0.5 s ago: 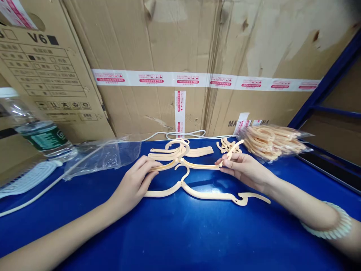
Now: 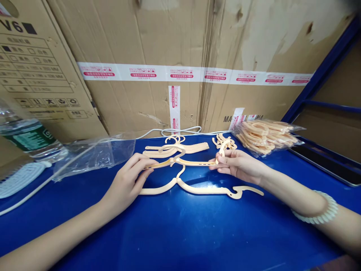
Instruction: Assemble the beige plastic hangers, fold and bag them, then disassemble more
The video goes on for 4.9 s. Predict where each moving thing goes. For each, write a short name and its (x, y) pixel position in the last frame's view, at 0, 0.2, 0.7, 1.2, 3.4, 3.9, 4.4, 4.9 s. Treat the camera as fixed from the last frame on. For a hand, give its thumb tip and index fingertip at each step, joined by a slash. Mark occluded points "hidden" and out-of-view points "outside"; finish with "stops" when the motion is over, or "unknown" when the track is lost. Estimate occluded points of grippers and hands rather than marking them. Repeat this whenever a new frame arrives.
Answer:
beige plastic hanger: (177, 160) (177, 163) (177, 149) (178, 163) (180, 183) (179, 178) stops
beige plastic hanger: (178, 179) (178, 179) (178, 179) (178, 179) (179, 178) (179, 173) stops
beige hanger end piece: (223, 150) (222, 151) (225, 144) (243, 140) (231, 179) (228, 172) (227, 170) (228, 173)
left hand: (150, 167)/(158, 165) (150, 169)/(159, 166) (151, 170)/(158, 164) (144, 177)/(142, 181) unknown
right hand: (216, 158)/(217, 160) (214, 163)/(218, 163) (214, 159)/(219, 159) (235, 144)/(230, 146) (219, 188)/(218, 184) (215, 180)/(211, 171) (214, 178)/(212, 171) (227, 154)/(225, 152)

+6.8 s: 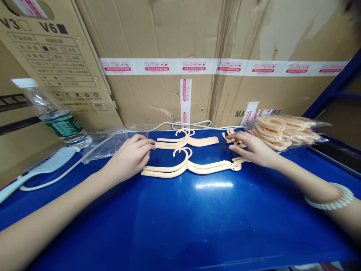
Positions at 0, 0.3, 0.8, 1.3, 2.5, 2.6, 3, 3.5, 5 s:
beige plastic hanger: (187, 142) (187, 142) (186, 142) (186, 142) (197, 141) (197, 141) (188, 136) (186, 135) (191, 141)
beige hanger end piece: hidden hidden hidden hidden hidden hidden (232, 131) (251, 125) (238, 134)
left hand: (150, 152)/(157, 150) (150, 150)/(158, 149) (154, 153)/(160, 152) (153, 150)/(159, 153) (161, 162)/(160, 161) (161, 162)/(160, 160) (161, 158)/(158, 155) stops
right hand: (230, 146)/(224, 140) (224, 148)/(219, 144) (221, 152)/(214, 147) (221, 153)/(214, 149) (241, 135)/(236, 135) (237, 138)/(232, 137) (226, 140)/(223, 142) (249, 121)/(242, 122) (230, 144)/(233, 146)

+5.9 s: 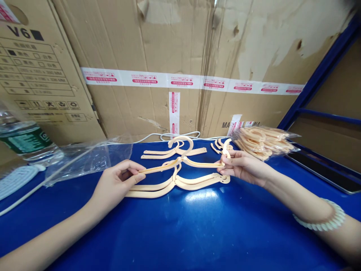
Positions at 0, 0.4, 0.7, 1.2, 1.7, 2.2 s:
beige plastic hanger: (182, 159) (182, 159) (181, 151) (178, 148) (176, 174) (175, 195)
beige hanger end piece: (226, 148) (228, 147) (231, 146) (229, 145) (232, 147) (234, 177)
left hand: (148, 175)/(145, 171) (150, 175)/(145, 172) (150, 173)/(148, 172) (141, 175)/(143, 177) (130, 187)/(124, 194) (130, 199)/(122, 212)
right hand: (221, 160)/(223, 161) (219, 161)/(225, 162) (220, 160)/(226, 159) (219, 158)/(223, 159) (230, 149)/(228, 149) (238, 176)/(237, 177)

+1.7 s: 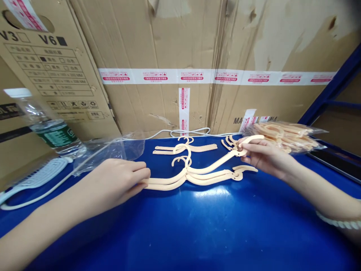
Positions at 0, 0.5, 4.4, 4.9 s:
beige plastic hanger: (187, 169) (187, 188) (190, 178) (190, 178)
beige hanger end piece: (245, 142) (247, 174) stops
left hand: (145, 179)/(140, 185) (145, 189)/(138, 201) (151, 187)/(148, 190) unknown
right hand: (243, 145)/(241, 144) (252, 173)/(250, 174) (238, 147)/(236, 149) (238, 148)/(236, 151)

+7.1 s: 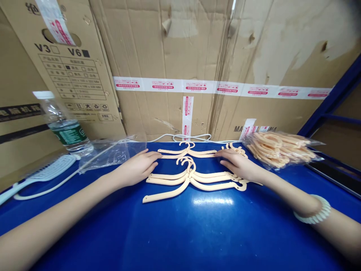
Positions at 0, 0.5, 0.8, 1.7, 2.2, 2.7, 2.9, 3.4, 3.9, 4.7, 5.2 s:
beige hanger end piece: hidden hidden hidden hidden hidden hidden hidden (232, 155) (232, 154) (250, 143) (245, 144)
left hand: (157, 162)/(163, 158) (155, 165)/(162, 165) (155, 164)/(163, 164) (163, 170)/(163, 169) stops
right hand: (221, 161)/(212, 158) (219, 162)/(217, 164) (220, 160)/(221, 161) (241, 155)/(238, 155) (235, 159)/(232, 163) (237, 159)/(229, 160) (235, 158)/(230, 162) (234, 158)/(227, 160) (233, 158)/(226, 159) (251, 140)/(257, 142) (250, 144)/(241, 138)

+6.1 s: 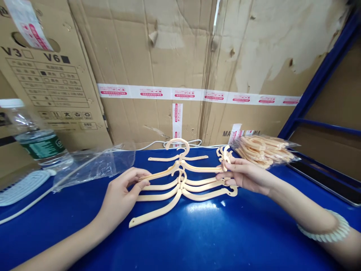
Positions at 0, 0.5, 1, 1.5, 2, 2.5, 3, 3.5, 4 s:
beige plastic hanger: (180, 162) (181, 164) (183, 165) (183, 153) (179, 158) (188, 203) (184, 197) (182, 191) (183, 191)
beige hanger end piece: (226, 157) (225, 158) (226, 156) (229, 153) (237, 151) (247, 184) (240, 193) (235, 187) (235, 189)
left hand: (149, 179)/(149, 178) (149, 179)/(150, 178) (151, 180)/(152, 178) (150, 182)/(152, 180) (144, 185)/(144, 187) (143, 225)/(138, 239) (141, 208)/(136, 222) (141, 193)/(137, 201) (137, 200)/(131, 203)
right hand: (223, 165)/(225, 167) (222, 166)/(225, 169) (221, 167)/(226, 169) (222, 164)/(222, 162) (233, 157)/(230, 153) (247, 183)/(247, 186) (240, 193)/(242, 192) (235, 186)/(237, 184) (237, 188)/(238, 184)

